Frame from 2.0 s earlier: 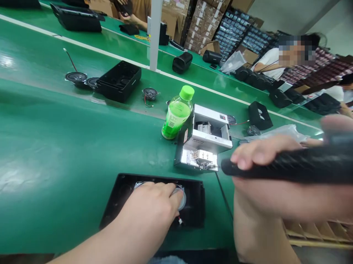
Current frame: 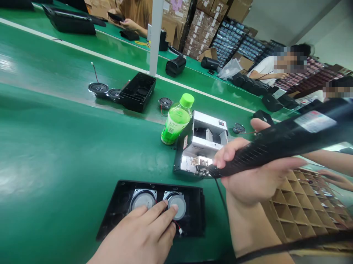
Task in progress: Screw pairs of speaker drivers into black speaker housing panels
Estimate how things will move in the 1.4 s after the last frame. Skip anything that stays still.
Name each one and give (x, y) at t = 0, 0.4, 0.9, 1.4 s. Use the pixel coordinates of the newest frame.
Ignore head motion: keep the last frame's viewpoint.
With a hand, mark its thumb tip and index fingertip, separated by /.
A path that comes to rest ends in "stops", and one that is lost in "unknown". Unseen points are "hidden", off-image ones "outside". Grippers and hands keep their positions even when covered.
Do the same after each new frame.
black electric screwdriver: (284, 141) (282, 140) (285, 173) (324, 154)
left hand: (172, 230)/(175, 227) (172, 231)/(174, 227) (180, 227)/(183, 200) (186, 163)/(197, 167)
right hand: (328, 149)/(253, 123) (328, 143)/(252, 122) outside/(287, 127) unknown

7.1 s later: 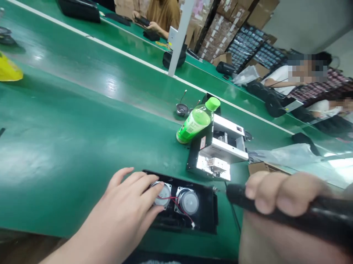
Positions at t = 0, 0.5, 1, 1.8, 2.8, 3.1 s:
black electric screwdriver: hidden (302, 155) (271, 184) (234, 163) (342, 176) (328, 155)
black housing panel with two speakers: (168, 203) (175, 199) (172, 201) (173, 201) (171, 200) (177, 203)
left hand: (166, 199)/(166, 190) (171, 194)/(170, 191) (164, 198)/(168, 192) (161, 205)/(163, 196) (161, 198)/(168, 192) (168, 202)/(175, 193)

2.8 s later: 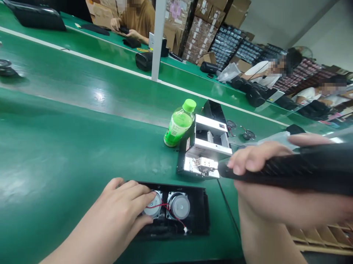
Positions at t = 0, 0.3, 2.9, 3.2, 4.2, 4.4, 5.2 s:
black electric screwdriver: (295, 167) (285, 148) (292, 153) (280, 151) (206, 174) (196, 177) (197, 150)
black housing panel with two speakers: (160, 210) (167, 211) (179, 212) (187, 214) (182, 214) (182, 213) (183, 210)
left hand: (150, 208)/(156, 201) (158, 212)/(165, 201) (170, 213)/(178, 203) (180, 233)/(177, 220) (173, 242)/(178, 226) (173, 242)/(178, 225) (171, 234)/(176, 223)

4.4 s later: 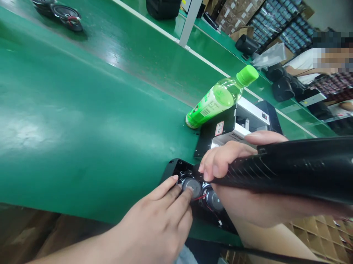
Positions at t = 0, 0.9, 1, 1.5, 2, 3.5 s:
black electric screwdriver: (287, 169) (308, 128) (306, 144) (285, 164) hidden outside
left hand: (190, 222)/(192, 206) (189, 214)/(192, 204) (189, 214)/(191, 204) (191, 215)/(195, 204) (193, 221)/(196, 210) (193, 225)/(197, 212)

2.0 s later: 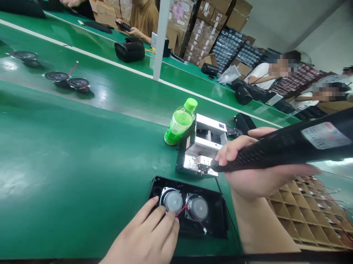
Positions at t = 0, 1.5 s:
right hand: outside/(253, 132) (347, 161)/(256, 131)

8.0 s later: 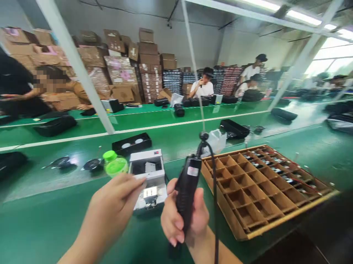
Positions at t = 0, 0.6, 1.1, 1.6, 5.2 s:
black electric screwdriver: (186, 199) (190, 189) (180, 199) (180, 198) hidden
round black speaker driver: (62, 163) (62, 163) (62, 163) (62, 163) (100, 160)
left hand: (140, 187)/(145, 183) (154, 201)/(157, 199) outside outside/(130, 262) (110, 157)/(107, 153)
right hand: (198, 185)/(169, 190) (209, 184)/(177, 183) (200, 194)/(169, 192) (202, 190)/(171, 191) (117, 143)/(119, 137)

